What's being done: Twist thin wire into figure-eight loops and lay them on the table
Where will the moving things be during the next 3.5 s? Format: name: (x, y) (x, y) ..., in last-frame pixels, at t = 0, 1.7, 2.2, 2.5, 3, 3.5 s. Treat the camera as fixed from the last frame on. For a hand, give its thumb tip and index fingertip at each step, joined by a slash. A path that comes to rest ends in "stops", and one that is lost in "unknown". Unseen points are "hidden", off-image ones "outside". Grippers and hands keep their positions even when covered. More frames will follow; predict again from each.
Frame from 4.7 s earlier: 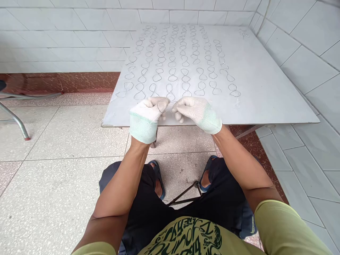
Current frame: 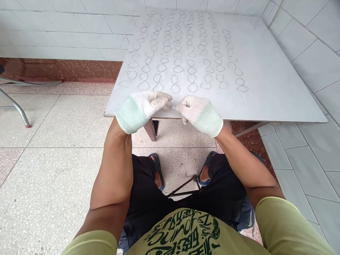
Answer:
thin wire piece: (173, 106) (170, 102) (172, 102) (176, 99) stops
right hand: (177, 106)/(182, 117) (174, 102)/(175, 111) (175, 104)/(172, 111) (180, 98)/(176, 109) (182, 97)/(180, 107) (180, 99)/(177, 108)

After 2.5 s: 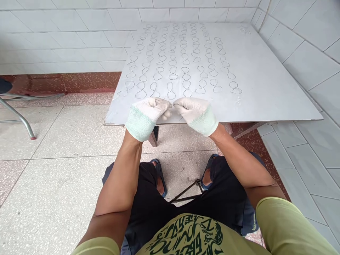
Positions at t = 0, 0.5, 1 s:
left hand: (171, 102)/(167, 113) (170, 108)/(165, 115) (163, 98)/(165, 102)

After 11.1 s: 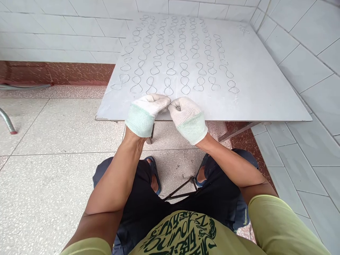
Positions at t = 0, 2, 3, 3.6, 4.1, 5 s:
thin wire piece: (169, 103) (179, 105) (178, 105) (178, 106) (174, 106) (171, 104)
left hand: (171, 98)/(165, 105) (178, 111)/(165, 114) (178, 115)/(175, 119) unknown
right hand: (170, 104)/(170, 113) (180, 103)/(183, 110) (181, 105)/(180, 106) (179, 104)/(180, 110) (176, 107)/(179, 117) (175, 107)/(178, 120)

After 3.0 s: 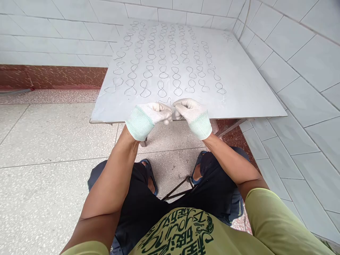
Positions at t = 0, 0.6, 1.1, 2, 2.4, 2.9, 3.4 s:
thin wire piece: (172, 106) (172, 106) (168, 106) (165, 105) (167, 106) (168, 105) (173, 102)
right hand: (174, 105)/(173, 107) (173, 105)/(174, 110) (170, 108)/(173, 117) (169, 108)/(173, 119) (170, 107)/(172, 116) (174, 105)/(176, 112) (170, 97)/(176, 111)

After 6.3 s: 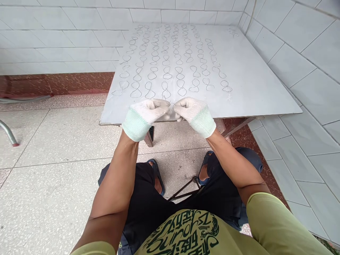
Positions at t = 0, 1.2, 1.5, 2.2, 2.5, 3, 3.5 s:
thin wire piece: (172, 106) (173, 107) (173, 106) (168, 104) (167, 104) (162, 104) (163, 104)
right hand: (171, 106)/(175, 113) (174, 105)/(175, 114) (175, 104)/(175, 111) (171, 109)/(173, 116) (171, 109)/(171, 116) (170, 109)/(171, 120) (176, 114)/(172, 116)

